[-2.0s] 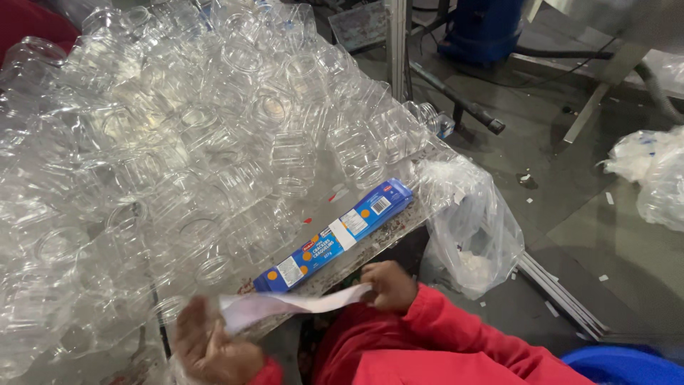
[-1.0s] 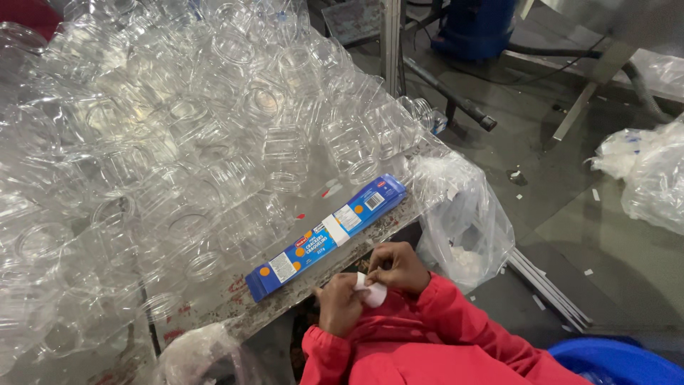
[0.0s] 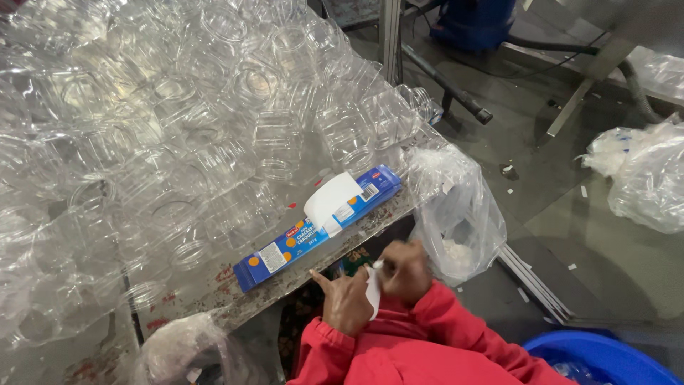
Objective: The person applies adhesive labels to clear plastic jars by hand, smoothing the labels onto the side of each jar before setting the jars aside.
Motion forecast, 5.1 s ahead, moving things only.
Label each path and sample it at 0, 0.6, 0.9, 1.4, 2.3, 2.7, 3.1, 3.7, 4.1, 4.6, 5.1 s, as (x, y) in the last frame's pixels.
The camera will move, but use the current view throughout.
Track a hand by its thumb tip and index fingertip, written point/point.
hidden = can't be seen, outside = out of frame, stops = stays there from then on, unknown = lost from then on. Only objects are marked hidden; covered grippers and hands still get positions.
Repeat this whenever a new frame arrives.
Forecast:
blue cracker label: (371, 291) (336, 294) (378, 267) (411, 237) (307, 236) (305, 231) (311, 224) (302, 219) (321, 224) (390, 248) hidden
clear plastic jar: (251, 214) (251, 214) (226, 212) (229, 201) (304, 239) (304, 235) (312, 240) (287, 214) (309, 225) (383, 249) hidden
left hand: (358, 292)/(364, 274) (346, 281)/(347, 284) (254, 220)/(224, 185) (255, 228)/(211, 188) (270, 232)/(272, 236) (272, 228)/(275, 233) (278, 244)/(276, 222) (298, 250)/(276, 254) (310, 257)/(301, 261) (332, 259)/(326, 251) (289, 264)/(287, 258)
right hand: (382, 264)/(384, 269) (395, 255)/(386, 235) (381, 251)/(375, 247) (415, 227)/(412, 225) (332, 230)/(319, 201) (334, 223)/(324, 206) (320, 238)/(317, 222) (334, 243)/(333, 234) (328, 232)/(335, 225) (406, 245)/(397, 205) (474, 296)/(474, 292)

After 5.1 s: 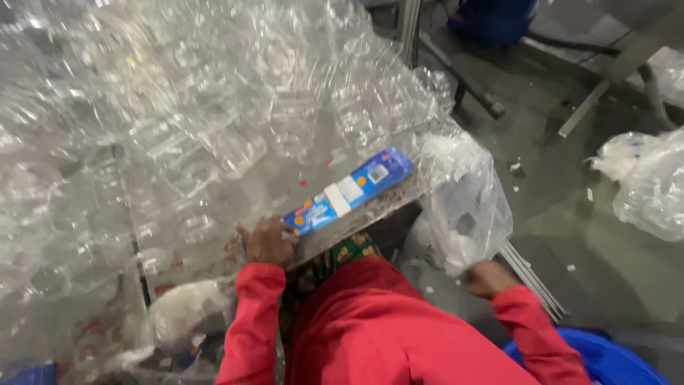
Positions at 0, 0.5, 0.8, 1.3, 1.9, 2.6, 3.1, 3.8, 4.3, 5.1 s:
blue cracker label: (331, 205) (292, 227) (266, 272) (280, 294) (314, 286) (335, 272) (334, 237) (309, 239) (289, 271) (353, 273)
left hand: (292, 241)/(290, 235) (239, 260)/(235, 240) (262, 272)/(232, 250) (333, 254)/(333, 247) (331, 256)/(332, 250) (337, 250)/(338, 243) (329, 224)/(328, 218) (304, 226)/(306, 218) (194, 278)/(183, 261) (349, 270)/(351, 259)
right hand: (471, 286)/(472, 282) (310, 235)/(297, 215) (303, 260)/(299, 253) (336, 246)/(333, 235) (358, 235)/(344, 217) (433, 203)/(423, 195) (356, 221)/(355, 204) (449, 199)/(439, 183) (375, 262)/(363, 251) (355, 261)/(353, 248)

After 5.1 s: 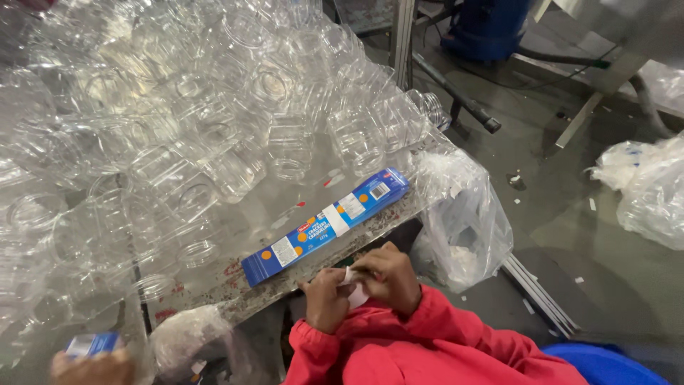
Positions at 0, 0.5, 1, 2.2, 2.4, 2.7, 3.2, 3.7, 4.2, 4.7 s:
blue cracker label: (355, 291) (354, 294) (357, 311) (388, 263) (386, 258) (347, 236) (309, 230) (306, 228) (303, 223) (280, 215)
clear plastic jar: (178, 184) (178, 184) (178, 184) (137, 175) (141, 173) (281, 228) (289, 234) (292, 229) (299, 240) (261, 211)
left hand: (351, 288)/(353, 277) (350, 285)/(351, 287) (358, 292)/(355, 295) (169, 151)/(105, 139) (177, 169)/(126, 153) (319, 244)/(282, 231) (270, 230)/(272, 235) (270, 225)/(274, 230) (276, 236)/(272, 219) (278, 237)/(264, 240)
right hand: (357, 279)/(354, 266) (365, 279)/(354, 258) (361, 292)/(349, 270) (392, 247)/(387, 238) (392, 238)/(388, 231) (344, 223)/(339, 215) (326, 228)/(314, 197) (331, 221)/(318, 201) (319, 233)/(311, 211) (291, 231)/(310, 181)

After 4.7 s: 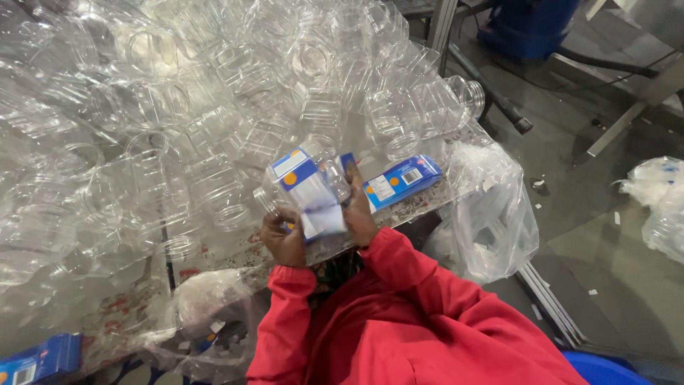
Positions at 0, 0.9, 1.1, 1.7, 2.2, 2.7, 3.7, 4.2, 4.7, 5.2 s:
blue cracker label: (310, 192) (331, 188) (334, 195) (479, 216) hidden hidden hidden hidden hidden hidden
clear plastic jar: (302, 184) (321, 187) (325, 192) (477, 217) hidden hidden hidden hidden hidden hidden
blue cracker label: hidden hidden hidden (335, 242) (391, 257) (303, 280) (369, 263) (367, 276) (367, 287) (340, 250)
left hand: (305, 214)/(291, 215) (326, 211)/(314, 214) (323, 210)/(312, 218) (300, 222)/(302, 220) (385, 256)/(393, 257) (364, 273)/(358, 256) (368, 261)/(361, 253) (363, 271)/(366, 267) (360, 275)/(364, 276) (332, 247)/(333, 243)
right hand: (321, 209)/(343, 160) (339, 183)/(344, 171) (335, 185)/(341, 154) (476, 237)/(495, 205) (413, 257)/(417, 232) (376, 280)/(366, 269) (374, 252)/(382, 242) (373, 269)/(367, 252) (379, 269)/(364, 250) (477, 248)/(473, 239)

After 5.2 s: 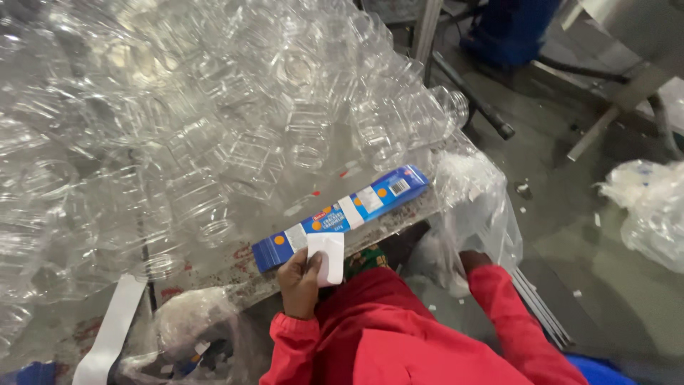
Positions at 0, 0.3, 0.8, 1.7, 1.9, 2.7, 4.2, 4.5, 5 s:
blue cracker label: (325, 259) (348, 252) (358, 289) (374, 275) (371, 267) (372, 235) (330, 211) (319, 195) (319, 186)
clear plastic jar: (254, 163) (254, 163) (254, 163) (254, 163) (254, 163) (310, 210) (319, 208) (312, 184) (307, 185)
left hand: (316, 255)/(318, 252) (336, 253)/(336, 247) (344, 284)/(342, 272) (364, 267)/(366, 269) (364, 262)/(376, 251) (333, 235)/(298, 200) (299, 230)/(293, 223) (311, 221)/(300, 220) (306, 215)/(294, 216)
right hand: (461, 251)/(457, 242) (401, 259)/(393, 233) (371, 281)/(363, 273) (432, 229)/(425, 224) (442, 224)/(433, 209) (375, 222)/(371, 212) (323, 230)/(321, 202) (327, 216)/(338, 179) (331, 189)/(333, 183)

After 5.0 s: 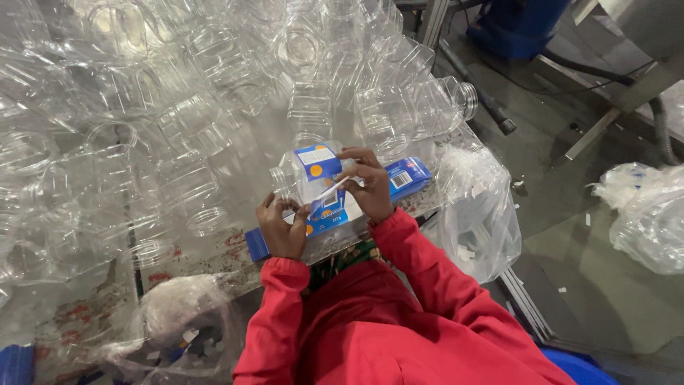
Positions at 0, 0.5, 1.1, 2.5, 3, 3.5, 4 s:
blue cracker label: (324, 180) (323, 183) (274, 194) (268, 179) stops
clear plastic jar: (312, 179) (314, 180) (255, 183) (255, 169) stops
blue cracker label: hidden hidden (325, 190) (318, 248) (299, 272) (347, 268) (347, 277)
left hand: (307, 209)/(295, 208) (310, 209)/(300, 206) (267, 200)/(272, 191) (338, 247)/(333, 236) (353, 253)/(349, 240) (345, 251)/(344, 254) (344, 261)/(346, 259)
right hand: (336, 184)/(339, 178) (327, 176)/(338, 167) (362, 180)/(357, 175) (366, 232)/(359, 223) (365, 236)/(358, 221) (361, 240)/(346, 224) (357, 261)/(340, 238)

